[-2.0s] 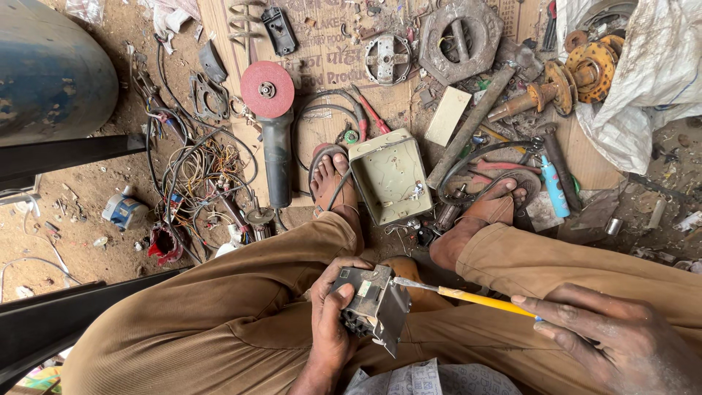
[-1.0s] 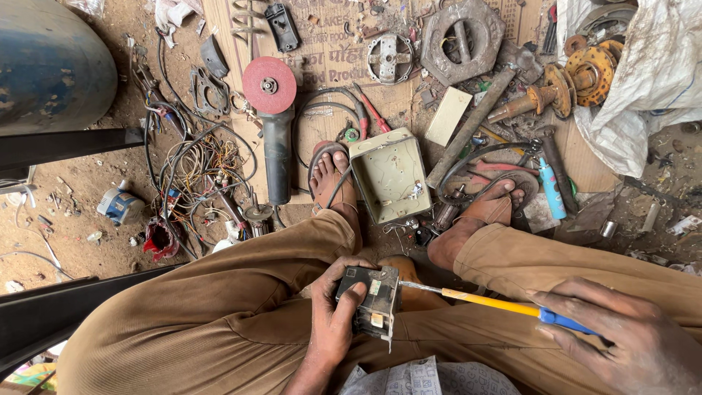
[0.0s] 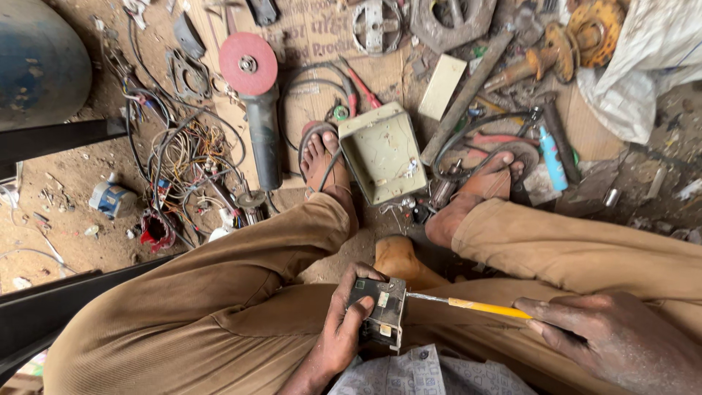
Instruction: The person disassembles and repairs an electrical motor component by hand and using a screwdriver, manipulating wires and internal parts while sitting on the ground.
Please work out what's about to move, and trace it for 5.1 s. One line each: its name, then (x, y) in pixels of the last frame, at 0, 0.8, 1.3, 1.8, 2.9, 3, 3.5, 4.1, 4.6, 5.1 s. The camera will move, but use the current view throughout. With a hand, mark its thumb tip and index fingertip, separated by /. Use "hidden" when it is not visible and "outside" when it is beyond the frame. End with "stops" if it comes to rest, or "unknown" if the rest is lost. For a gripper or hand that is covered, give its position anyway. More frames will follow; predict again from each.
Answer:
black electrical contactor with metal base plate: (377, 312) (379, 316) (377, 309) (377, 306) (379, 304) (378, 301) (376, 298) (375, 294) (380, 293) (386, 291)
screwdriver with yellow shaft and blue handle: (507, 312) (508, 317) (504, 308) (505, 307) (506, 300) (507, 298) (504, 291) (505, 286) (514, 281) (531, 282)
left hand: (369, 303)/(378, 287) (370, 305)/(379, 292) (361, 293)/(362, 273) (365, 290)/(374, 280) (366, 291)/(375, 279) (363, 289)/(373, 277) (361, 284)/(370, 271) (359, 282)/(365, 263) (367, 282)/(377, 268) (375, 281)/(384, 265)
right hand: (541, 338)/(519, 309) (556, 344)/(516, 307) (562, 335)/(528, 299) (555, 342)/(515, 295) (551, 323)/(537, 301) (555, 321)/(536, 294) (546, 320)/(557, 292) (546, 309)/(544, 280) (534, 301)/(535, 280) (527, 302)/(520, 274)

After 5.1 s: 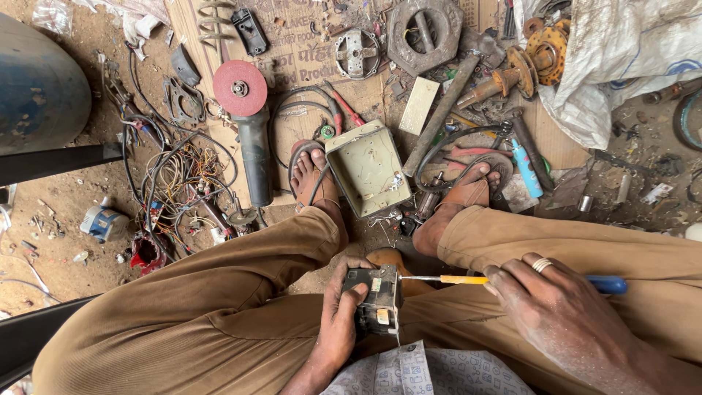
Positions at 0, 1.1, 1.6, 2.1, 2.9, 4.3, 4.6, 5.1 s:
screwdriver with yellow shaft and blue handle: (507, 282) (506, 285) (498, 278) (453, 283) (451, 279) (452, 271) stops
left hand: (362, 289)/(370, 273) (355, 283)/(364, 265) (353, 270)/(364, 257) (364, 277)/(375, 263) (364, 278)/(373, 267) (364, 275)/(373, 262) (364, 275)/(372, 263) (361, 276)/(367, 260)
right hand: (504, 302)/(496, 275) (477, 297)/(469, 266) (458, 273)/(466, 256) (414, 276)/(416, 265) (408, 269)/(410, 260) (409, 271)/(411, 262) (407, 268)/(410, 263) (411, 274)/(414, 268)

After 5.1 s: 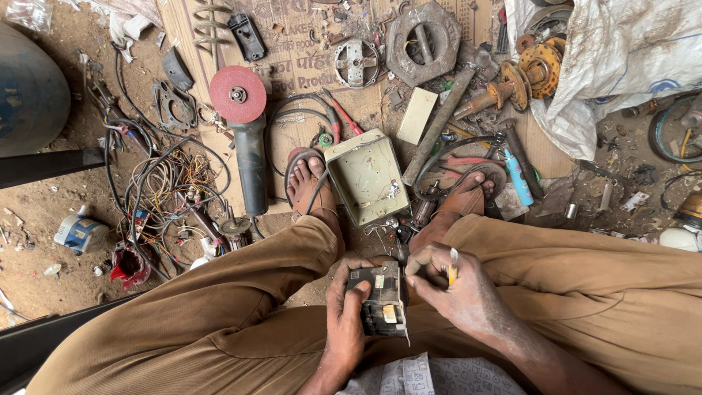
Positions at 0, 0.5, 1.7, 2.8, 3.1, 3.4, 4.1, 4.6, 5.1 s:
black electrical contactor with metal base plate: (377, 298) (367, 304) (376, 324) (377, 327) (375, 326) (376, 320) (372, 314) (369, 307) (367, 305)
screwdriver with yellow shaft and blue handle: (452, 281) (471, 279) (490, 370) (491, 375) (488, 368) (495, 368) (488, 346) (490, 327) (492, 320)
left hand: (360, 285)/(365, 268) (326, 284)/(355, 261) (349, 293)/(365, 284) (362, 308)/(372, 302) (358, 303)/(369, 297) (362, 300)/(371, 291) (347, 291)/(356, 282) (341, 287)/(351, 278) (339, 286)/(347, 275)
right hand: (411, 282)/(413, 276) (462, 292)/(454, 283) (537, 394)/(509, 365) outside/(489, 367) outside/(490, 359) (539, 394)/(516, 353) (538, 364)/(522, 341) (515, 346)/(497, 320) (493, 344)/(476, 312)

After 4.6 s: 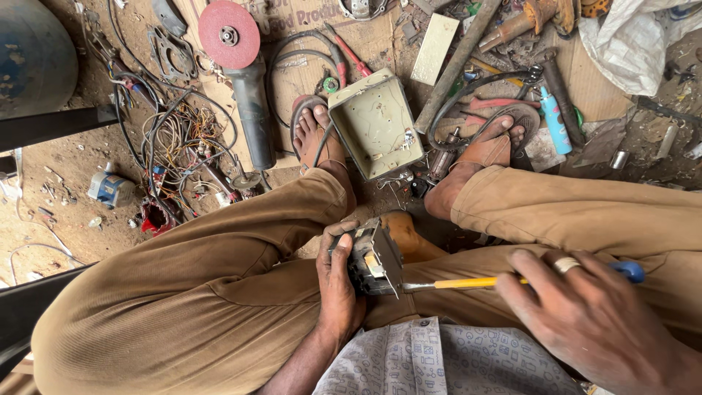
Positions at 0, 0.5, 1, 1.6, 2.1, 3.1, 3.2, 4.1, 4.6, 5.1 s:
screwdriver with yellow shaft and blue handle: (505, 281) (507, 273) (509, 271) (519, 267) (457, 283) (449, 280) stops
left hand: (344, 237)/(357, 229) (342, 236)/(353, 225) (339, 234)/(350, 222) (335, 232)/(349, 219) (341, 230)/(373, 219) (337, 224)/(366, 214) (337, 224)/(366, 215) (335, 224)/(363, 214) stops
right hand: (532, 302)/(514, 274) (507, 298)/(490, 265) (508, 296)/(482, 259) (503, 274)/(488, 254) (410, 291)/(418, 282) (410, 283)/(409, 273) (411, 285)/(408, 266) (406, 281)/(410, 264) (408, 281)/(408, 267) (410, 281)/(409, 269)

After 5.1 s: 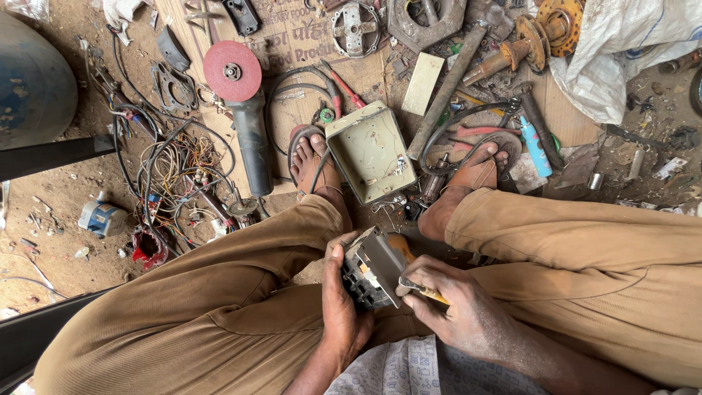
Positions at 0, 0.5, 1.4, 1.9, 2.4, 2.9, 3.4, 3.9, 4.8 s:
black electrical contactor with metal base plate: (374, 270) (374, 269) (372, 286) (384, 290) (387, 294) (389, 300) (391, 303) (387, 300) (379, 286)
screwdriver with yellow shaft and blue handle: (446, 301) (451, 296) (511, 313) (522, 339) (519, 338) (520, 338) (518, 339) (514, 333) (513, 296)
left hand: (332, 247)/(358, 237) (333, 246)/(357, 236) (329, 261)/(367, 253) (352, 257)/(380, 260) (355, 261)/(377, 259) (370, 274)/(389, 269) (368, 283)/(386, 272) (364, 275)/(383, 269) (352, 265)/(371, 257)
right hand: (408, 301)/(406, 290) (411, 296)/(413, 288) (515, 341)/(503, 309) (575, 371)/(556, 332) (572, 367)/(553, 339) (565, 364)/(545, 339) (549, 366)/(534, 345) (572, 354)/(536, 330) (557, 318)/(538, 291)

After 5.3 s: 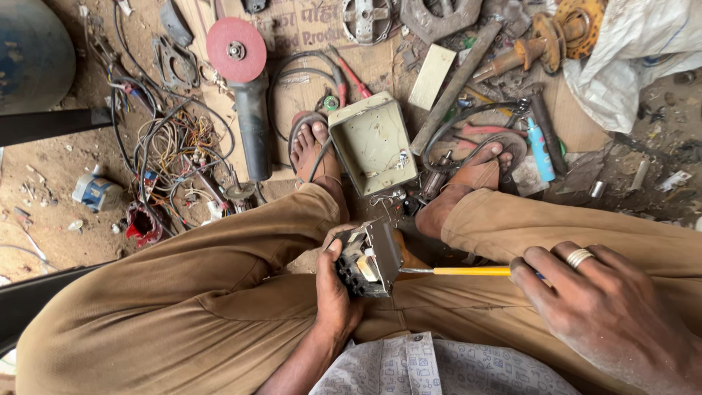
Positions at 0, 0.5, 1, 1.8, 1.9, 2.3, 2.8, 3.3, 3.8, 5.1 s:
black electrical contactor with metal base plate: (366, 259) (368, 209) (371, 208) (374, 210) (375, 211) (374, 210) (374, 211) (376, 211) (380, 211) (387, 212)
screwdriver with yellow shaft and blue handle: (507, 270) (522, 201) (510, 193) (512, 194) (511, 194) (510, 194) (512, 198) (513, 195) (518, 192) (528, 202)
left hand: (334, 244)/(354, 233) (328, 196)/(350, 182) (328, 197)/(353, 184) (339, 197)/(359, 187) (339, 197)/(359, 188) (338, 196)/(358, 187) (335, 196)/(358, 186) (338, 195)/(360, 186) (343, 194)/(365, 184) (350, 194)/(372, 186)
right hand: (544, 295)/(524, 262) (559, 222)/(529, 194) (528, 218)/(501, 189) (507, 218)/(490, 193) (504, 218)/(486, 192) (499, 219)/(480, 195) (495, 219)/(472, 194) (495, 214)/(466, 188) (488, 217)/(461, 196) (491, 226)/(466, 207)

